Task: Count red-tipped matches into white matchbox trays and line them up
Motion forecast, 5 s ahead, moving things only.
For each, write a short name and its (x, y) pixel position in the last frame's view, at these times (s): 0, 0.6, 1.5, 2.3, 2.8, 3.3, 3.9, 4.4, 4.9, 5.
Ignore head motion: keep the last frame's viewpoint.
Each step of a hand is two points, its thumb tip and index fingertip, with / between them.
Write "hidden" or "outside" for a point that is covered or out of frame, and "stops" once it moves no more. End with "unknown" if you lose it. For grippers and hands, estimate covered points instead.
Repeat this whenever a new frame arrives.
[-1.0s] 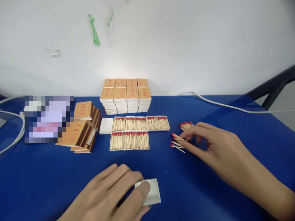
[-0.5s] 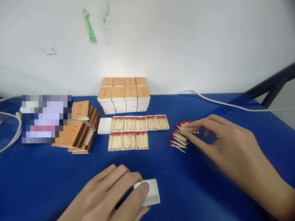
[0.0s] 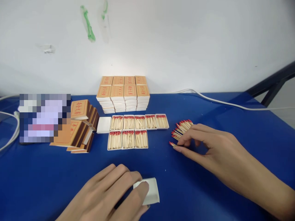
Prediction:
small bunch of red-tipped matches: (176, 146) (174, 154) (173, 158) stops
small bunch of red-tipped matches: hidden hidden hidden (178, 136) (178, 136) (175, 150) stops
red-tipped match: hidden hidden hidden hidden hidden (178, 134) (176, 141) (177, 146) stops
right hand: (176, 144)/(181, 148) (174, 146)/(179, 151) (177, 144)/(180, 150) (181, 136)/(182, 139) (181, 135)/(182, 138) (178, 146)/(181, 152) (179, 140)/(180, 144) (185, 130)/(183, 132) (183, 131)/(184, 135) (183, 131)/(185, 137)

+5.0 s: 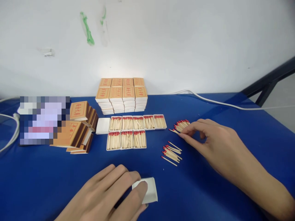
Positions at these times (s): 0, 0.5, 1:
small bunch of red-tipped matches: (176, 133) (172, 146) (174, 148)
right hand: (180, 131)/(183, 136) (176, 144)/(181, 151) (176, 142)/(179, 147)

